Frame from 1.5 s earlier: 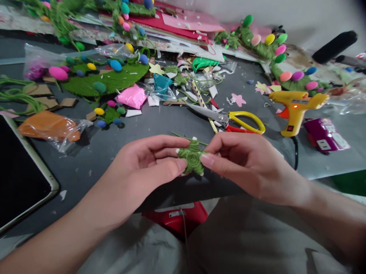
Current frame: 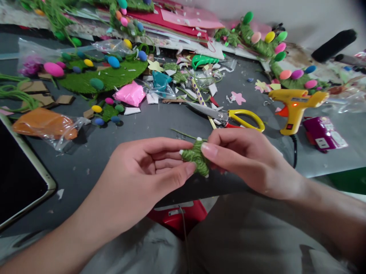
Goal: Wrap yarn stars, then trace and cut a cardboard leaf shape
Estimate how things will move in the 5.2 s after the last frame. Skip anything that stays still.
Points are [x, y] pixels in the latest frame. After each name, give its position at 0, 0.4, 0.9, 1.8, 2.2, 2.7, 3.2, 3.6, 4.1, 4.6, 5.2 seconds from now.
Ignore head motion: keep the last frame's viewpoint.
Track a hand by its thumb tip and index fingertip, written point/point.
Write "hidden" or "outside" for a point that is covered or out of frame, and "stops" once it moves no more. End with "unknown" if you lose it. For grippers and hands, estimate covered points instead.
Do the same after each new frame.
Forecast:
green yarn-wrapped star: [196, 158] [195, 158] [195, 156] [198, 159] [198, 161] [200, 169] [198, 165] [198, 165] [200, 155] stops
left hand: [199, 176]/[197, 149] [198, 178]/[197, 150] [196, 172]/[193, 146] [200, 172]/[197, 150] [199, 164]/[194, 148] [203, 175]/[197, 150] [199, 167]/[195, 151] [196, 166]/[193, 152] [194, 162]/[191, 143] [196, 162]/[194, 144] [196, 162]/[195, 144]
right hand: [196, 151]/[217, 168] [193, 155]/[216, 169] [213, 127]/[219, 145] [207, 126]/[225, 145] [223, 154]/[206, 147] [215, 156]/[206, 161] [233, 119]/[233, 131] [263, 88]/[262, 118] [221, 150]/[210, 134] [193, 161]/[210, 167] [192, 161]/[211, 167]

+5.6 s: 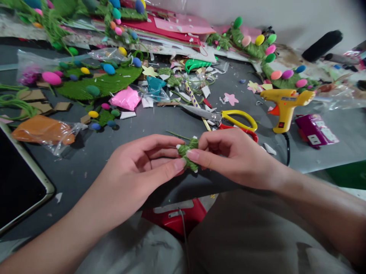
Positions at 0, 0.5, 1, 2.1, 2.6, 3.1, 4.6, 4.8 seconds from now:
green yarn-wrapped star: [190, 154] [190, 154] [190, 155] [191, 154] [196, 158] [186, 149] [212, 140] [199, 169]
left hand: [188, 163]/[187, 145] [190, 164]/[189, 146] [190, 162]/[189, 147] [188, 158]/[184, 142] [170, 167]/[189, 157] [192, 162]/[183, 137] [177, 162]/[185, 105] [207, 214]/[183, 124]
right hand: [184, 161]/[203, 165] [185, 162]/[205, 166] [187, 162]/[203, 167] [224, 114]/[223, 118] [206, 147]/[189, 149] [198, 157]/[193, 148] [224, 137]/[216, 137] [218, 171]/[204, 158]

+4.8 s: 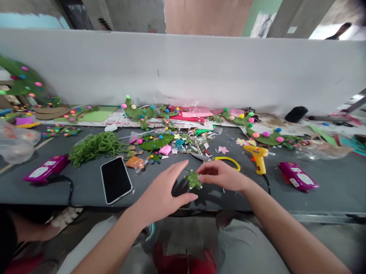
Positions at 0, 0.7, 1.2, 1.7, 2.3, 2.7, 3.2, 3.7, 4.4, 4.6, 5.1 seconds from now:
green yarn-wrapped star: [193, 180] [190, 168] [187, 165] [187, 166] [187, 165] [187, 163] [186, 163] [185, 166] [185, 161] [184, 161] [182, 156]
left hand: [193, 195]/[188, 162] [187, 173]/[187, 162] [184, 171]/[185, 159] [185, 171]/[186, 160] [184, 164]/[185, 164] [183, 161]/[184, 166] [182, 160]/[183, 166] [183, 166]/[184, 159] [180, 168]/[182, 152] [182, 169]/[184, 156] [183, 164]/[180, 154]
right hand: [199, 180]/[197, 178] [194, 168]/[191, 164] [194, 164]/[192, 164] [191, 166]/[191, 166] [190, 165]/[189, 167] [190, 165]/[188, 163] [190, 165]/[191, 165] [190, 167]/[190, 166] [189, 160]/[192, 165] [189, 160]/[190, 166] [185, 163]/[186, 167]

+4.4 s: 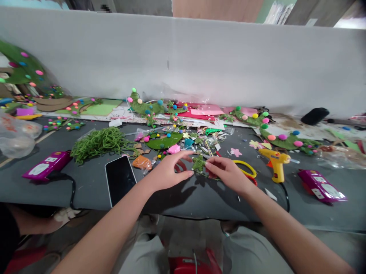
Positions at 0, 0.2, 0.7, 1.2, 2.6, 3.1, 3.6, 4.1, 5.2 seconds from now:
green yarn-wrapped star: [199, 164] [198, 164] [195, 159] [196, 171] [194, 174] stops
green yarn-wrapped star: hidden hidden hidden hidden hidden hidden hidden [198, 139] [211, 149]
left hand: [194, 173]/[195, 154] [195, 174]/[197, 159] [196, 168]/[192, 155] [181, 157]/[178, 151] [193, 183]/[193, 164] [188, 177]/[189, 163] [190, 173]/[188, 166] [192, 171]/[191, 164] [194, 142]/[194, 141]
right hand: [205, 164]/[206, 170] [204, 164]/[205, 170] [199, 167]/[199, 171] [203, 175]/[204, 180] [233, 171]/[234, 163] [226, 154]/[225, 151] [196, 144]/[198, 139] [197, 137]/[198, 133] [218, 150]/[212, 148]

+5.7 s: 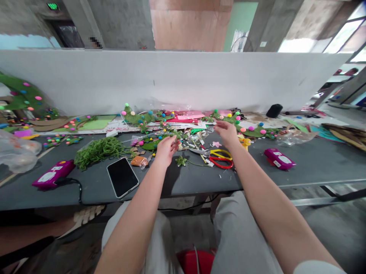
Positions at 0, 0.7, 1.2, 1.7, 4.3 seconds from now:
green yarn-wrapped star: [177, 142] [185, 138] [182, 137] [183, 139] [171, 162]
left hand: [175, 134]/[176, 134] [181, 136]/[182, 136] [179, 135]/[182, 136] [178, 136]/[180, 137] [162, 143]/[162, 141]
right hand: [213, 128]/[211, 123] [184, 143]/[186, 147] [186, 144]/[182, 138] [192, 139]/[191, 138] [187, 134]/[188, 131]

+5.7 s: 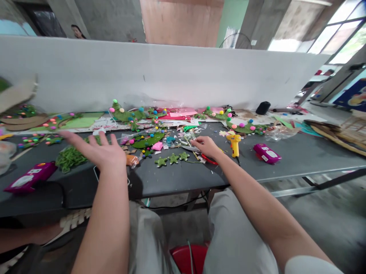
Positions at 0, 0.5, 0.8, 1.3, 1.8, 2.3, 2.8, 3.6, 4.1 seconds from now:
long brown cardboard sheet: hidden [54, 154] [64, 158] [96, 110] [178, 137] [178, 156] [192, 156] [212, 157] [205, 166]
left hand: [74, 131]/[79, 126] [85, 136]/[97, 138] [91, 140]/[95, 141] [131, 132]/[127, 133] [163, 137]/[161, 136] [167, 140]/[164, 138] unknown
right hand: [191, 140]/[194, 147] [188, 143]/[192, 149] [188, 144]/[191, 149] [198, 128]/[192, 136] [199, 129]/[193, 133] [192, 141]/[189, 144] [204, 150]/[207, 154] [215, 144]/[214, 143] [207, 147]/[208, 144]

